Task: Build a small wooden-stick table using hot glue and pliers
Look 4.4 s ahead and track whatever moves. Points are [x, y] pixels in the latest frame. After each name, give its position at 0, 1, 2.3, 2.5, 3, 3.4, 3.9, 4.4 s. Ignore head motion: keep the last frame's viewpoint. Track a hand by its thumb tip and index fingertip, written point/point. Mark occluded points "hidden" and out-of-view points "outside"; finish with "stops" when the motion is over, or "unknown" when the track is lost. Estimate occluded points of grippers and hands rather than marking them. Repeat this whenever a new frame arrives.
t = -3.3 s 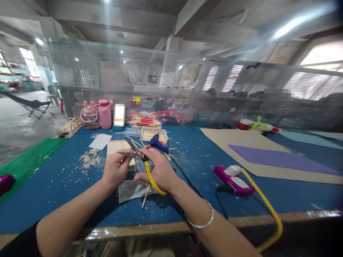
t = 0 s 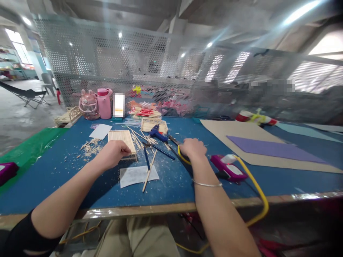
short wooden stick: hidden [129, 149] [124, 154] [123, 154] [126, 153] [136, 152] [135, 151] [132, 152]
small wooden-stick table: [122, 143] [122, 143] [122, 143] [122, 143] [122, 143] [135, 140] [132, 142] [132, 142]
long wooden stick: [150, 171] hidden [184, 178] [179, 169] [170, 161] hidden hidden hidden
left hand: [127, 153]/[131, 155] [127, 153]/[129, 151] [119, 153]/[118, 155] [119, 153]/[118, 155] [118, 153]/[118, 152] [130, 152]/[129, 152] [128, 153]/[129, 152] [124, 152]/[123, 154]
right hand: [181, 144]/[183, 142] [134, 153]/[131, 151] [182, 170]/[177, 171] [178, 165]/[170, 165] [134, 157]/[128, 149] [144, 154]/[139, 150] [141, 152]/[140, 152] [142, 152]/[140, 152]

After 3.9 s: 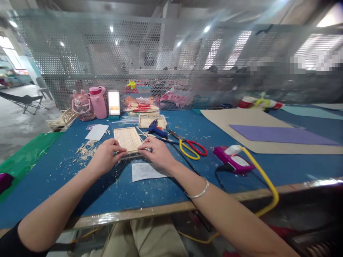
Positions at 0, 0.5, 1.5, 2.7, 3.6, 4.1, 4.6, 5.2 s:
short wooden stick: [132, 151] [129, 152] [137, 150] [138, 151] [129, 153] [132, 152] [105, 128] [109, 134]
blue hot glue gun: [157, 130] [157, 130] [157, 130] [157, 130] [157, 130] [157, 130] [153, 128] [161, 123]
left hand: [125, 153]/[126, 151] [120, 153]/[120, 154] [137, 151]/[133, 152] [134, 151]/[137, 153] [117, 153]/[115, 156] [125, 151]/[126, 149] [106, 135]/[109, 140] [111, 138]/[109, 149]
right hand: [139, 151]/[137, 151] [140, 151]/[137, 151] [139, 152]/[137, 152] [141, 151]/[139, 152] [140, 151]/[139, 153] [140, 150]/[139, 153] [157, 132]/[156, 129] [158, 128]/[161, 126]

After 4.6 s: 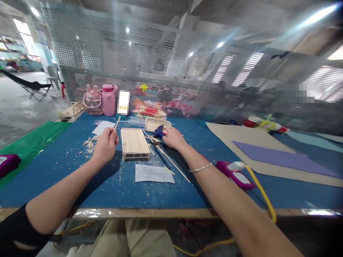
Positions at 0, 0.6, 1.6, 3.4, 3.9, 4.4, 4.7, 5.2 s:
short wooden stick: [116, 126] [118, 131] [119, 134] [120, 135] [119, 134] [119, 135] [120, 135] [117, 132]
blue hot glue gun: [160, 133] [168, 129] [172, 151] [160, 154] [155, 153] [156, 152] [156, 152] [146, 152]
left hand: [117, 133]/[118, 137] [120, 136]/[117, 146] [124, 145]/[116, 147] [124, 145]/[116, 147] [123, 141]/[117, 147] [124, 142]/[118, 148] [124, 142]/[117, 148] [116, 134]/[118, 144]
right hand: [163, 137]/[162, 134] [164, 133]/[168, 132] [171, 156]/[171, 166] [161, 159]/[162, 167] [156, 158]/[158, 170] [156, 158]/[154, 161] [156, 158]/[154, 158] [147, 158]/[145, 160]

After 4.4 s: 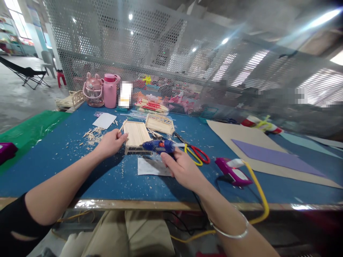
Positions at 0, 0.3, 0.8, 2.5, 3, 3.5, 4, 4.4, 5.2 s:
short wooden stick: [122, 127] [123, 127] [119, 124] [122, 126] [122, 122] [131, 127] [144, 143] [147, 146] [140, 145]
blue hot glue gun: [161, 146] [161, 146] [152, 146] hidden [170, 124] [166, 125] [170, 126] stops
left hand: [126, 134]/[120, 140] [127, 135]/[120, 140] [119, 127]/[120, 136] [121, 128]/[121, 139] [119, 127]/[117, 137] [126, 130]/[128, 137] [137, 144]/[139, 143] [137, 145]/[140, 144] [124, 131]/[123, 134]
right hand: [161, 152]/[158, 155] [162, 152]/[158, 152] [153, 152]/[149, 154] unknown

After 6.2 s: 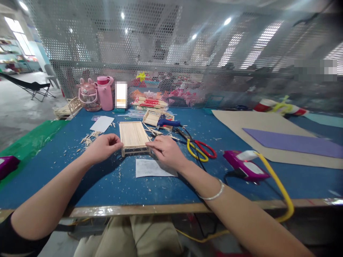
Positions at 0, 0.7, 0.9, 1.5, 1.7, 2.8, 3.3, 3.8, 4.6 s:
short wooden stick: [135, 146] [136, 146] [137, 146] [146, 148] [146, 148] [153, 144] [154, 144] [153, 144] [144, 145]
small wooden-stick table: [134, 137] [134, 137] [135, 137] [130, 143] [128, 142] [132, 148] [133, 148] [133, 148] [123, 145]
left hand: [123, 144]/[119, 147] [123, 138]/[119, 140] [124, 137]/[123, 137] [111, 145]/[107, 136] [114, 131]/[106, 123] [119, 134]/[116, 137] [120, 138]/[120, 136] [120, 138]/[119, 136] [115, 134]/[111, 127]
right hand: [150, 146]/[145, 144] [153, 150]/[152, 153] [149, 150]/[153, 153] [162, 181]/[155, 163] [161, 179]/[153, 166] [150, 129]/[148, 135] [149, 134]/[146, 137] [156, 128]/[153, 130] [149, 148]/[143, 133]

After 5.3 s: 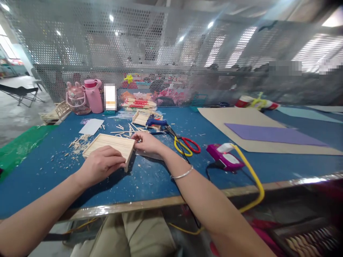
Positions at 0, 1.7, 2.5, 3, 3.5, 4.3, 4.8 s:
left hand: [124, 164]/[126, 162] [87, 131]/[88, 133] [100, 139]/[99, 136] [98, 132]/[100, 137] [100, 139]/[98, 140] [110, 153]/[111, 153] [93, 133]/[93, 135]
right hand: [135, 146]/[131, 142] [131, 143]/[135, 156] [132, 135]/[140, 150] [130, 133]/[134, 146] [129, 141]/[135, 151] [129, 140]/[140, 150] [125, 150]/[133, 139]

